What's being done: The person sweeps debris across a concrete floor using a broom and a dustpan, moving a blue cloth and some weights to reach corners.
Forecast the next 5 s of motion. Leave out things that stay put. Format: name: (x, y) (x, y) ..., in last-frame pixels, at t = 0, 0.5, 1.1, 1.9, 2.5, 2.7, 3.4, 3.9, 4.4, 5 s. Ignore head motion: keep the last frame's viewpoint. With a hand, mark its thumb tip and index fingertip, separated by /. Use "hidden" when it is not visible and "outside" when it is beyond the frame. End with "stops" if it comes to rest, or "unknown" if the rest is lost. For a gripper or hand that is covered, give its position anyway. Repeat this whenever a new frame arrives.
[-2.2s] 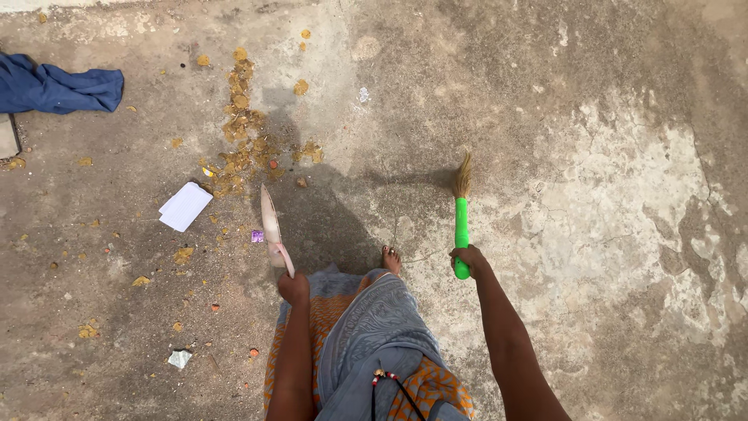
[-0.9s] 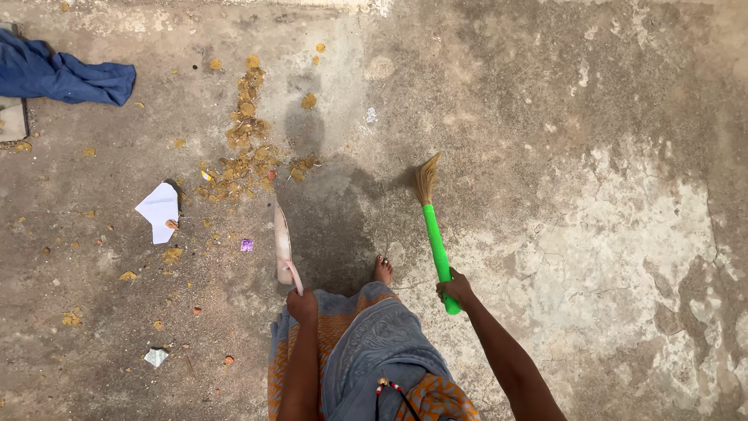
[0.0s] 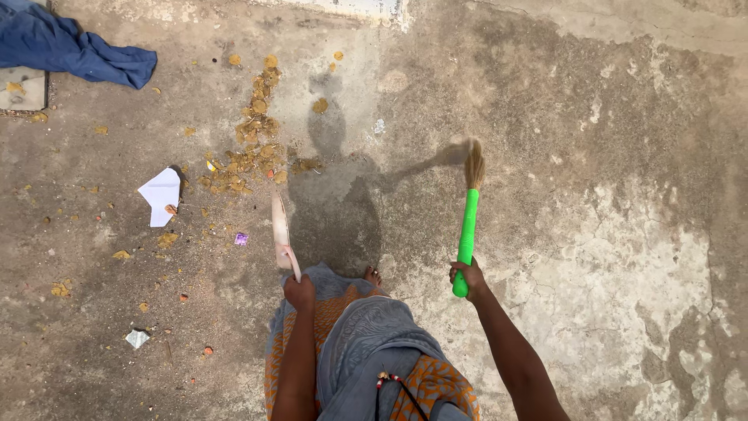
grass broom with green handle: (470, 215) (356, 235) (446, 190) (313, 227) (460, 182) (387, 186) (408, 142) (416, 146) (337, 155) (425, 137)
pale pink plastic dustpan: (282, 234) (277, 243) (290, 229) (276, 233) (256, 183) (249, 188) (278, 181) (298, 210) (280, 217) (271, 190)
pile of yellow-brown debris: (252, 147) (252, 147) (252, 147) (252, 139) (247, 128) (247, 128) (247, 128) (247, 128) (239, 137) (243, 139)
left hand: (303, 268)/(296, 270) (302, 274)/(295, 276) (312, 261)/(306, 263) (303, 269)/(296, 275) (284, 215)/(276, 219) (277, 214)/(269, 222) (308, 207)/(304, 213) (335, 226)/(328, 234) (319, 226)/(318, 234) (302, 211)/(296, 216)
right hand: (446, 268)/(458, 254) (373, 291)/(370, 269) (442, 257)/(451, 237) (363, 280)/(354, 257) (439, 210)/(441, 211) (389, 234)/(394, 222) (417, 211)/(427, 187) (409, 180)/(412, 176) (403, 192)/(390, 173) (417, 167)/(421, 167)

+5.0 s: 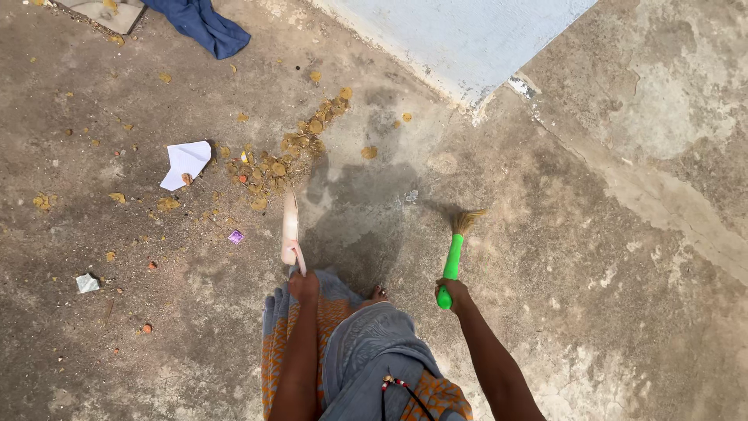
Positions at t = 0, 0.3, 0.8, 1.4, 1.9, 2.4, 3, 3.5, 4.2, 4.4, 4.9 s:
grass broom with green handle: (453, 253) (346, 230) (438, 235) (368, 219) (390, 211) (469, 204) (369, 186) (540, 191) (462, 156) (528, 152) (467, 122)
pale pink plastic dustpan: (290, 230) (268, 239) (285, 217) (263, 227) (286, 217) (304, 204) (318, 204) (368, 180) (353, 140) (373, 99) (349, 128)
left hand: (309, 264)/(300, 265) (292, 268)/(284, 273) (302, 252)/(295, 255) (284, 260)/(279, 263) (306, 251)/(298, 257) (327, 240)/(318, 243) (349, 230)/(342, 237) (387, 212)/(377, 214) (380, 162)/(373, 172) (389, 138)/(382, 142) (373, 155)/(364, 163)
right hand: (433, 277)/(437, 277) (358, 284)/(359, 270) (426, 294)/(431, 282) (359, 266)/(362, 265) (408, 284)/(414, 259) (453, 227)/(454, 229) (423, 247)/(414, 226) (522, 212)/(521, 215) (482, 216)/(483, 200) (515, 193)/(515, 192) (465, 158)/(466, 159)

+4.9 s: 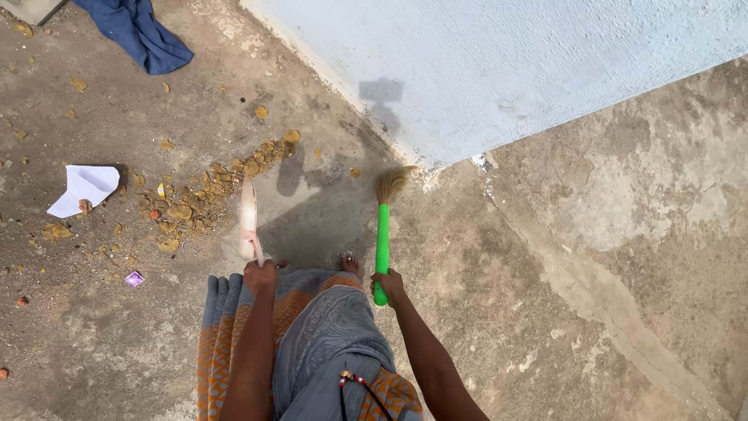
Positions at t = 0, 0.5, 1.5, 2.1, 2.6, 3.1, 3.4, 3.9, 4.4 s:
grass broom with green handle: (383, 232) (414, 209) (351, 197) (316, 248) (270, 240) (345, 254) (244, 257) (240, 234) (322, 243)
pale pink plastic dustpan: (249, 220) (267, 226) (228, 286) (186, 309) (141, 318) (145, 301) (86, 331) (97, 326) (116, 318)
left hand: (270, 255)/(261, 259) (293, 258)/(283, 263) (274, 295)/(269, 301) (230, 323)/(228, 330) (190, 327)/(195, 332) (192, 325)/(190, 327) (152, 342)/(153, 344) (160, 333)/(162, 335) (173, 331)/(173, 335)
right hand: (373, 272)/(376, 271) (409, 253)/(409, 245) (381, 247)/(379, 240) (315, 283)/(316, 282) (319, 294)/(315, 262) (328, 266)/(330, 263) (240, 289)/(241, 288) (284, 285)/(279, 265) (311, 265)/(314, 263)

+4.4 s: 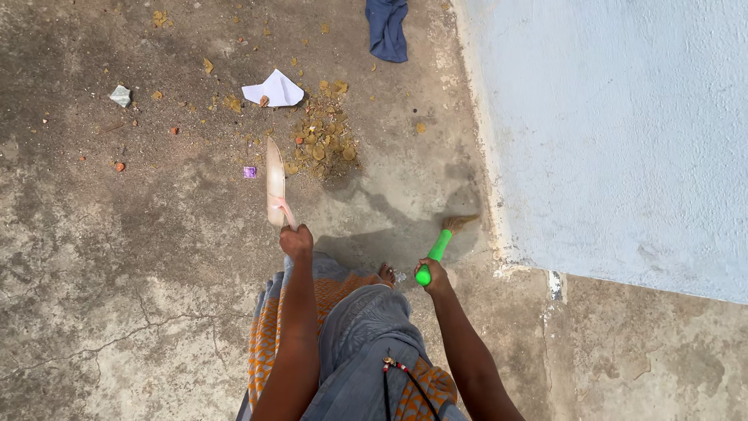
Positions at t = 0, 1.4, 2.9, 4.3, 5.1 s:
grass broom with green handle: (439, 246) (410, 153) (474, 116) (506, 122) (534, 118)
pale pink plastic dustpan: (276, 184) (359, 160) (338, 127) (392, 131) (426, 116)
left hand: (300, 222)/(293, 226) (382, 189)/(373, 194) (360, 154)/(353, 162) (414, 157)/(406, 164) (447, 143)/(438, 151)
right hand: (418, 255)/(421, 255) (426, 198)/(422, 195) (475, 173)/(476, 155) (525, 176)/(523, 160) (537, 158)/(532, 150)

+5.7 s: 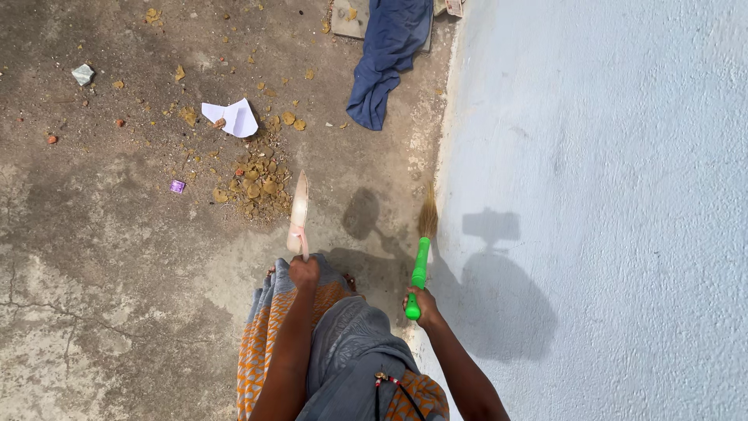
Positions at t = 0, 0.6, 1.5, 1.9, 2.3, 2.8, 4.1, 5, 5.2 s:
grass broom with green handle: (421, 255) (350, 225) (281, 225) (367, 291) (287, 248) (381, 220) (440, 177) (434, 187) (446, 191)
pale pink plastic dustpan: (298, 215) (294, 222) (210, 230) (242, 213) (219, 218) (251, 203) (325, 173) (332, 156) (335, 137)
left hand: (314, 250)/(305, 254) (310, 252)/(303, 257) (228, 267)/(224, 271) (249, 251)/(243, 250) (230, 256)/(224, 258) (260, 241)/(255, 245) (335, 211)/(324, 214) (341, 194)/(333, 198) (341, 181)/(334, 182)
right hand: (404, 284)/(407, 283) (364, 294)/(367, 271) (290, 283)/(293, 272) (347, 313)/(350, 315) (274, 292)/(277, 294) (364, 279)/(370, 266) (429, 222)/(429, 216) (422, 234)/(429, 219) (441, 253)/(454, 228)

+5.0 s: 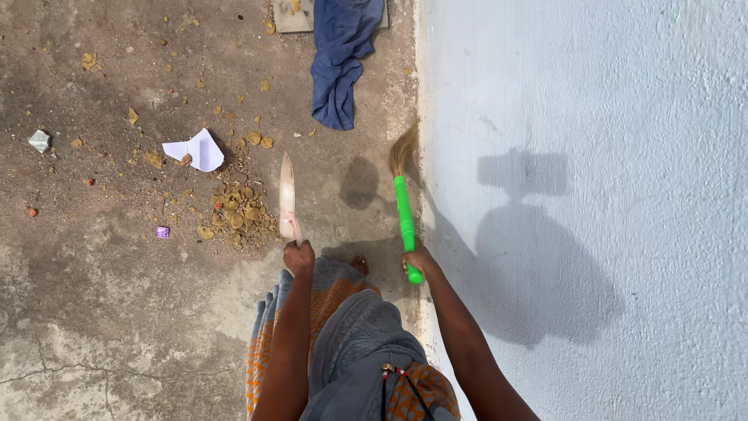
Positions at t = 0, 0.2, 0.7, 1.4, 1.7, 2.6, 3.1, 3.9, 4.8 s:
grass broom with green handle: (404, 203) (417, 208) (350, 221) (293, 230) (279, 190) (281, 47) outside outside (272, 22)
pale pink plastic dustpan: (288, 198) (287, 177) (261, 191) (180, 222) (224, 189) (231, 89) outside outside (268, 23)
blue cloth: (341, 54) (341, 54) (341, 54) (341, 54) (341, 54) (341, 54) (341, 54) outside outside
left hand: (305, 236)/(299, 240) (303, 222)/(297, 223) (278, 233)/(274, 235) (212, 249)/(214, 256) (256, 213)/(258, 221) (278, 58)/(293, 83) outside (312, 7)/(302, 16) (324, 30)/(321, 40)
right hand: (399, 259)/(406, 237) (420, 278)/(432, 244) (370, 284)/(372, 248) (299, 280)/(302, 278) (312, 254)/(310, 231) (337, 106)/(326, 86) (335, 11)/outside (342, 1)/outside outside

